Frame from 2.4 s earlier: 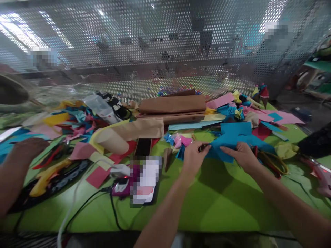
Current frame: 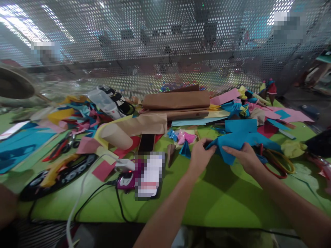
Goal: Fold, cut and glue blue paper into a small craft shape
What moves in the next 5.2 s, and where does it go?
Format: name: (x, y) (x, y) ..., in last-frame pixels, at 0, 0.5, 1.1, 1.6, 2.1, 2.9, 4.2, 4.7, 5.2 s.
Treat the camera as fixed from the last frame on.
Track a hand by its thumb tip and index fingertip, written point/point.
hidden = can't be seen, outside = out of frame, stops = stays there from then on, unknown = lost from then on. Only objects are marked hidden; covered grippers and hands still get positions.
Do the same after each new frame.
blue folded paper sheet: (232, 144) (233, 143) (236, 141) (237, 139) (239, 138) (238, 139) (232, 146) (232, 146) (233, 143)
left hand: (215, 147)/(215, 144) (214, 147)/(217, 143) (218, 146)/(221, 137) (221, 147)/(224, 143) (225, 154)/(227, 141) (220, 147)/(223, 140) (218, 145)/(219, 145) (216, 146)/(217, 152) (215, 148)/(218, 140)
right hand: (223, 149)/(226, 149) (222, 147)/(222, 144) (222, 146)/(226, 149) (226, 141)/(230, 151) (230, 137)/(232, 151) (230, 139)/(231, 148) (224, 148)/(228, 149) (222, 148)/(223, 152) (220, 150)/(222, 152)

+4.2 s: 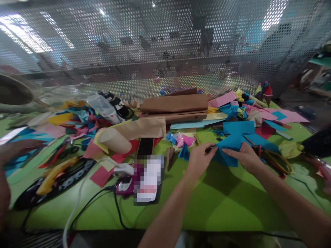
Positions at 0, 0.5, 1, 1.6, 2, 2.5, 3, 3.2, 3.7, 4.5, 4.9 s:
blue folded paper sheet: (230, 147) (230, 148) (231, 144) (230, 145) (232, 144) (233, 142) (236, 141) (237, 140) (237, 140) (238, 140) (235, 141)
left hand: (217, 148)/(218, 147) (214, 148)/(215, 154) (213, 150)/(217, 143) (210, 152)/(215, 139) (215, 151)/(217, 139) (218, 154)/(219, 144) (220, 156)/(224, 145) (219, 154)/(223, 147) (222, 156)/(225, 148) (224, 154)/(225, 147) (211, 147)/(216, 142)
right hand: (223, 150)/(227, 151) (221, 151)/(222, 154) (218, 152)/(220, 154) (218, 154)/(217, 152) (219, 150)/(223, 154) (220, 148)/(230, 154) (224, 143)/(233, 153) (225, 142)/(233, 152) (227, 140)/(237, 153) (227, 140)/(235, 150) (227, 145)/(227, 146)

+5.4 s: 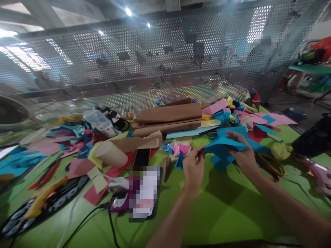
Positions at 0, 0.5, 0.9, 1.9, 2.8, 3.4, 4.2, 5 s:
blue folded paper sheet: (224, 147) (223, 151) (218, 149) (218, 153) (216, 158) (220, 166) (223, 169) (224, 170)
left hand: (202, 152)/(205, 148) (200, 149)/(203, 149) (194, 148)/(197, 144) (199, 149)/(202, 146) (200, 151)/(207, 148) (207, 153)/(211, 152) (209, 153)/(212, 155) (209, 153)/(213, 153)
right hand: (226, 146)/(228, 135) (227, 146)/(226, 140) (222, 151)/(219, 142) (222, 149)/(223, 147) (220, 151)/(222, 152) (217, 153)/(216, 154) stops

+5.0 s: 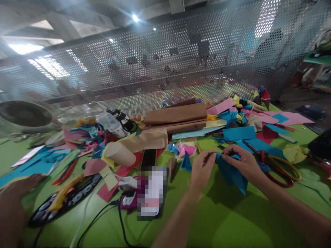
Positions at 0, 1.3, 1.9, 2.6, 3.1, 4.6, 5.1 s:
blue folded paper sheet: (231, 172) (229, 174) (232, 173) (229, 177) (226, 177) (239, 180) (232, 171)
left hand: (215, 154)/(219, 154) (216, 157)/(221, 155) (218, 158)/(222, 157) (218, 159)/(220, 160) (215, 157)/(218, 159) (229, 176)/(227, 177) (219, 171)/(219, 173)
right hand: (223, 155)/(224, 156) (222, 156)/(222, 158) (222, 154)/(224, 157) (225, 156)/(222, 157) (223, 158)/(220, 157) (262, 189)/(257, 198) (256, 182)/(250, 170)

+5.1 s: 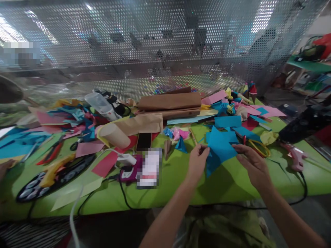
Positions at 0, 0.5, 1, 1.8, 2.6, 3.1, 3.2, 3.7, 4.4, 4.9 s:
blue folded paper sheet: (219, 148) (217, 149) (215, 148) (214, 148) (214, 153) (220, 154) (219, 154) (219, 148) (231, 157) (233, 156)
left hand: (209, 148)/(209, 151) (208, 149)/(207, 153) (206, 148)/(205, 153) (205, 149)/(205, 153) (206, 150)/(204, 149) (221, 169)/(213, 148) (219, 167)/(213, 149) (211, 155)/(211, 156) (215, 158)/(217, 156) (216, 156)/(219, 157)
right hand: (237, 155)/(233, 147) (231, 154)/(231, 153) (229, 152)/(230, 149) (228, 150)/(228, 150) (228, 153)/(228, 154) (230, 160)/(230, 161) (230, 160)/(229, 161) (229, 168)/(229, 165) (224, 157)/(224, 155) (222, 157)/(223, 154)

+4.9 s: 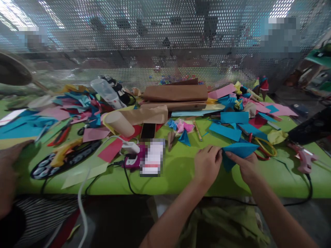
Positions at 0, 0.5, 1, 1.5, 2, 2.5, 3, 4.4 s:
blue folded paper sheet: (238, 152) (235, 142) (229, 129) stops
left hand: (220, 151)/(223, 152) (220, 140)/(223, 142) (217, 128)/(220, 129) (215, 133)/(218, 127) stops
right hand: (226, 152)/(228, 149) (225, 141)/(225, 135) (221, 128)/(221, 127) (221, 130)/(220, 128) (222, 130)/(221, 128) (221, 130)/(220, 129) (221, 130)/(220, 128) (219, 132)/(218, 129)

